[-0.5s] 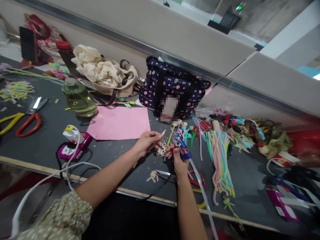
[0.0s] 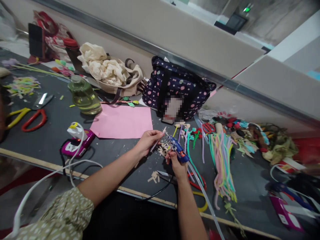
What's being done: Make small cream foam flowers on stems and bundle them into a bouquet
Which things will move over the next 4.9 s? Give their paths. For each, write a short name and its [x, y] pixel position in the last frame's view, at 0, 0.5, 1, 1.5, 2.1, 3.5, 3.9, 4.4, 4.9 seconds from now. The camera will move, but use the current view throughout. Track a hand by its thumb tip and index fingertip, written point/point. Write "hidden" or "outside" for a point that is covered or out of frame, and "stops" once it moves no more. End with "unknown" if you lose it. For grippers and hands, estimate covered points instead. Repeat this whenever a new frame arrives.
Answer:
blue hot glue gun: [178, 149] [179, 150] [179, 150] [182, 146] [171, 141] [187, 142] [187, 143] [187, 144] [189, 144]
lilac pipe-cleaner stem with cream foam petals: [158, 141] [158, 141] [158, 141] [159, 134] [154, 136] [164, 142] [165, 143] [166, 143] [166, 141]
left hand: [165, 134]/[164, 136] [166, 135]/[164, 137] [165, 134]/[164, 136] [166, 134]/[163, 135] [160, 129]/[159, 131] [166, 142]/[166, 145] [166, 143]/[167, 146] [167, 145]/[167, 147] [169, 142]/[166, 145]
right hand: [170, 152]/[169, 154] [170, 152]/[169, 156] [168, 152]/[169, 157] [173, 147]/[172, 152] [167, 145]/[168, 143] [175, 144]/[175, 144] [175, 144]/[177, 144] [175, 144]/[176, 144] [179, 142]/[177, 142]

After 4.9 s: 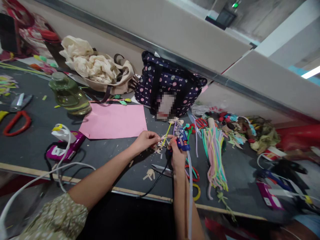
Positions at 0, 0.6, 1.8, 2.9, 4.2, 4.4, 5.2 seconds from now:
blue hot glue gun: [182, 140] [179, 140] [180, 139] [181, 140] [170, 145] stops
lilac pipe-cleaner stem with cream foam petals: [160, 139] [159, 139] [160, 142] [160, 143] [153, 131] stops
left hand: [162, 139]/[160, 142] [160, 138]/[159, 143] [161, 142]/[160, 146] [161, 142]/[160, 147] [156, 128]/[156, 132] stops
right hand: [172, 139]/[171, 138] [168, 140]/[169, 140] [168, 140]/[169, 141] [169, 140]/[170, 142] [164, 148]/[161, 150] [164, 147]/[161, 151] [161, 148]/[162, 155]

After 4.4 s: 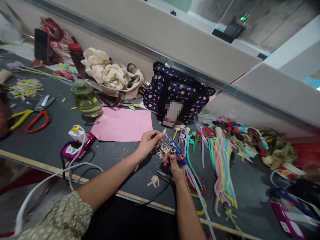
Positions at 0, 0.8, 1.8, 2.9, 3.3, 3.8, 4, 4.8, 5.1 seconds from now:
blue hot glue gun: [177, 152] [176, 153] [183, 146] [171, 146] [181, 145] [191, 149] stops
lilac pipe-cleaner stem with cream foam petals: [160, 137] [160, 137] [153, 135] [155, 132] [157, 133] [164, 145] [166, 148] stops
left hand: [164, 135]/[163, 138] [164, 134]/[163, 138] [158, 129]/[158, 131] [159, 130]/[158, 133] [160, 131]/[160, 133] [168, 144]/[165, 147] [169, 148]/[167, 151] stops
right hand: [170, 154]/[167, 158] [168, 154]/[168, 162] [173, 147]/[174, 149] [165, 153]/[168, 150] [171, 148]/[172, 149] [178, 146]/[182, 148] [178, 147]/[179, 149] stops

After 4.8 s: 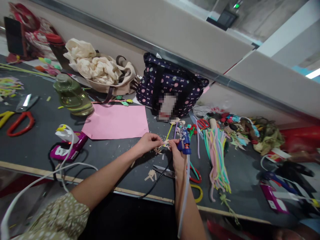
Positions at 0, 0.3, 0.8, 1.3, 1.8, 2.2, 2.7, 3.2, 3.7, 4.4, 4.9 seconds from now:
blue hot glue gun: [185, 143] [185, 144] [184, 144] [183, 144] [172, 146] [173, 146] [173, 147] [172, 147] [180, 139] [169, 141] [164, 141]
lilac pipe-cleaner stem with cream foam petals: [162, 143] [162, 143] [162, 143] [154, 141] [152, 139] [152, 139] [152, 138] [152, 138] [150, 132] [152, 130] [152, 129]
left hand: [163, 143]/[162, 146] [163, 144]/[163, 146] [164, 144]/[163, 146] [161, 133]/[160, 136] [159, 130]/[157, 133] [158, 130]/[158, 133] [158, 130]/[157, 132] [158, 130]/[158, 132] [155, 127]/[153, 130] stops
right hand: [171, 141]/[173, 142] [171, 141]/[172, 142] [171, 141]/[173, 143] [175, 144]/[169, 145] [165, 149]/[163, 151] [165, 149]/[164, 152] [163, 150]/[164, 154] [162, 150]/[164, 156] [170, 141]/[170, 143] [162, 144]/[165, 144] [161, 147]/[163, 145]

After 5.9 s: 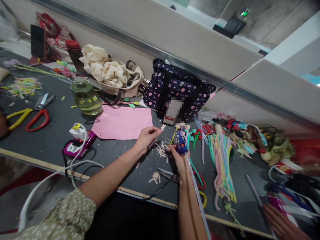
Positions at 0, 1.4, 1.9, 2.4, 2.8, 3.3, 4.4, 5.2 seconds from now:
blue hot glue gun: [181, 143] [189, 146] [189, 147] [189, 147] [189, 147] hidden [188, 146] [178, 149]
lilac pipe-cleaner stem with cream foam petals: [158, 135] [164, 143] [167, 145] [167, 146] [168, 147] [168, 146] [159, 139] [160, 141]
left hand: [163, 131]/[161, 133] [170, 141]/[166, 142] [171, 146]/[168, 147] [170, 146]/[168, 148] [171, 147]/[168, 149] [171, 147]/[168, 149] [166, 136]/[164, 137] [165, 135]/[163, 136]
right hand: [171, 145]/[172, 146] [182, 150]/[181, 149] [244, 187]/[238, 181] unknown

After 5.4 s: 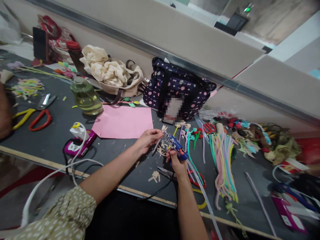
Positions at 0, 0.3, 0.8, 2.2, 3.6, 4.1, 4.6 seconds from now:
blue hot glue gun: [178, 148] [178, 148] [178, 149] [168, 144] [191, 145] [189, 146] [188, 146]
lilac pipe-cleaner stem with cream foam petals: [159, 140] [159, 140] [159, 140] [153, 134] [165, 144] [165, 147] [166, 147]
left hand: [164, 134]/[163, 135] [165, 134]/[163, 135] [164, 134]/[163, 135] [157, 125]/[156, 126] [167, 144]/[166, 146] [167, 147]/[165, 148] [167, 147]/[166, 149]
right hand: [170, 150]/[169, 152] [169, 150]/[169, 154] [168, 151]/[169, 158] [165, 149]/[166, 147] [179, 145]/[180, 146] [176, 146]/[178, 147] [176, 145]/[178, 147]

